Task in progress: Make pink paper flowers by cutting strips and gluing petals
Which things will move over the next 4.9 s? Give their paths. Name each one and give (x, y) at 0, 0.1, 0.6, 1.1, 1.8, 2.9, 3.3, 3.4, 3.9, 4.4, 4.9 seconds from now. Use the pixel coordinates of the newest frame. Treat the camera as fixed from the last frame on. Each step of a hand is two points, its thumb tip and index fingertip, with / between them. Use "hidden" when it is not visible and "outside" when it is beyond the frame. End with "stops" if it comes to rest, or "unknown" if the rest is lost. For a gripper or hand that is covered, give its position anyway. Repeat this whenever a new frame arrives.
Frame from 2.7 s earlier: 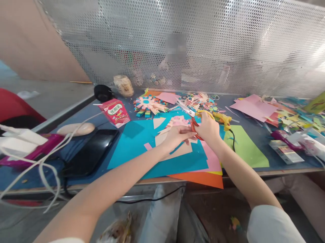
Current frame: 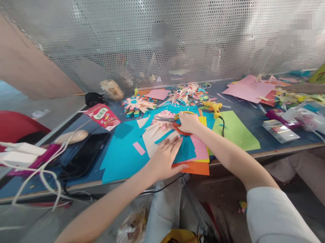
red and yellow scissors: (174, 120) (173, 120) (173, 120) (173, 120) (176, 118) (189, 108) (183, 114) (182, 115) stops
small teal paper strip: (165, 137) (165, 137) (165, 137) (165, 137) (168, 133) (146, 101) (149, 98) (150, 97) (159, 101) (160, 102) (157, 110)
left hand: (188, 171)/(183, 141) (187, 170)/(183, 141) (176, 190)/(186, 155) (196, 197)/(199, 159) (168, 137)/(166, 129) (147, 108)/(145, 108) (149, 109)/(148, 107) (149, 109)/(149, 107) (155, 113)/(154, 111) stops
right hand: (173, 124)/(180, 116) (172, 125)/(180, 117) (173, 125)/(180, 117) (171, 125)/(180, 117) (174, 120)/(182, 118) (185, 109)/(193, 110) (179, 117)/(187, 114) (177, 120)/(186, 116) (175, 122)/(185, 119) stops

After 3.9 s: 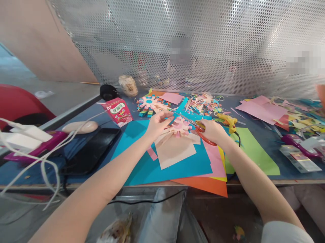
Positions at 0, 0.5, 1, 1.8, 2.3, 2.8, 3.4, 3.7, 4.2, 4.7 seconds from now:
red and yellow scissors: (197, 126) (196, 126) (197, 126) (207, 118) (205, 119) (202, 120) (201, 120) (203, 118) (203, 120) (199, 124)
small teal paper strip: (181, 107) (181, 109) (177, 116) (184, 147) stops
wide teal paper piece: hidden hidden hidden (188, 119) (188, 119) (175, 117) (176, 101) (179, 112) (177, 110) (166, 102)
left hand: (175, 118)/(173, 116) (176, 119)/(174, 117) (176, 120)/(175, 118) (180, 133)/(182, 129) (162, 130)/(158, 119) (158, 124)/(157, 122) (171, 102)/(163, 103) (180, 114)/(172, 115) (184, 119)/(180, 122) (172, 110)/(169, 113)
right hand: (192, 131)/(200, 129) (193, 130)/(200, 130) (193, 130)/(201, 131) (202, 118)/(207, 120) (199, 120)/(206, 122) (197, 122)/(205, 125) (193, 125)/(201, 127) (191, 126)/(196, 124) (192, 125)/(199, 125) (192, 129)/(202, 133)

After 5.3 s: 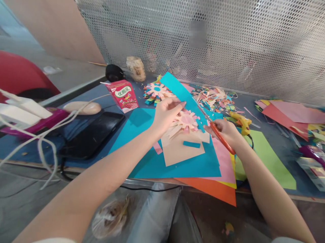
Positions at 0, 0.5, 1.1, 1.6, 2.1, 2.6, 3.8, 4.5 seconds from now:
wide teal paper piece: (183, 94) (182, 93) (184, 95) (187, 98) (184, 98) (188, 101) (192, 107) (194, 108)
left hand: (186, 103)/(183, 106) (187, 103)/(183, 106) (188, 105)/(185, 110) (191, 107)/(187, 113) (186, 101)/(182, 110) (189, 105)/(185, 113) (195, 110)/(188, 119) (196, 112)/(191, 122)

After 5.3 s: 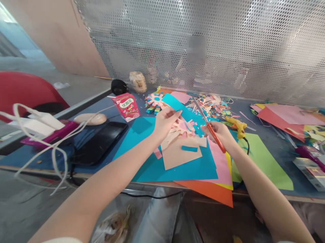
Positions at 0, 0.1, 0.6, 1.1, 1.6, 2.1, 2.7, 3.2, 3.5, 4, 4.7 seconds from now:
red and yellow scissors: (208, 124) (207, 125) (206, 125) (203, 128) stops
wide teal paper piece: (178, 106) (177, 104) (176, 104) (171, 102) (175, 103) (176, 104) (177, 105) (178, 105) (180, 106) (181, 107) (183, 109)
left hand: (183, 111)/(178, 116) (180, 110)/(176, 113) (180, 109)/(175, 112) (173, 104)/(170, 107) (179, 109)/(177, 111) (180, 109)/(176, 111) (180, 109)/(176, 111) (179, 108)/(177, 111) (180, 109)/(178, 111) (182, 110)/(180, 113) (184, 112)/(182, 115)
right hand: (198, 128)/(206, 132) (198, 128)/(207, 133) (197, 129)/(205, 134) (196, 135)/(205, 138) (194, 135)/(206, 139) (194, 134)/(207, 139) (195, 134)/(205, 141) (195, 134)/(206, 142) (197, 134)/(205, 141) stops

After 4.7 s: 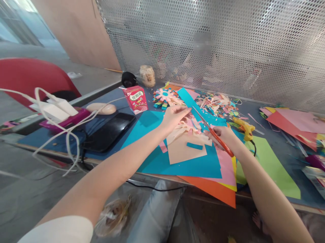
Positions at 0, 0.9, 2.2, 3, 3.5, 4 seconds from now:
red and yellow scissors: (210, 130) (210, 129) (210, 130) (210, 129) (210, 128) (217, 123)
wide teal paper piece: (192, 106) (196, 108) (198, 113) (201, 114) (205, 117) (204, 118)
long narrow teal paper strip: hidden hidden hidden (201, 125) (203, 131) (195, 144)
left hand: (193, 108)/(190, 112) (197, 113)/(194, 117) (196, 111)/(192, 116) (199, 115)/(194, 120) (202, 120)/(197, 124) (197, 138)/(195, 139)
right hand: (205, 132)/(210, 140) (202, 132)/(214, 140) (203, 133)/(212, 140) (203, 132)/(210, 139) (202, 130)/(210, 137) (208, 124)/(214, 131)

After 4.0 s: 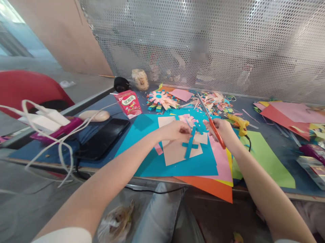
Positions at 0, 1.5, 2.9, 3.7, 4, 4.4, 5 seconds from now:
red and yellow scissors: (210, 121) (208, 121) (207, 120) (203, 126) (206, 124) (209, 123) (207, 127)
long narrow teal paper strip: (190, 143) (189, 142) (189, 142) (198, 124) (200, 122) (193, 114) (178, 102)
left hand: (192, 137)/(190, 138) (186, 118)/(190, 111) (196, 139)/(196, 129) (199, 117)/(192, 117) (202, 127)/(196, 126) (194, 117)/(191, 119) (176, 101)/(175, 103)
right hand: (202, 122)/(209, 129) (204, 122)/(208, 128) (205, 120)/(209, 127) (193, 131)/(201, 128) (195, 132)/(203, 127) (197, 129)/(206, 125) (198, 133)/(205, 133)

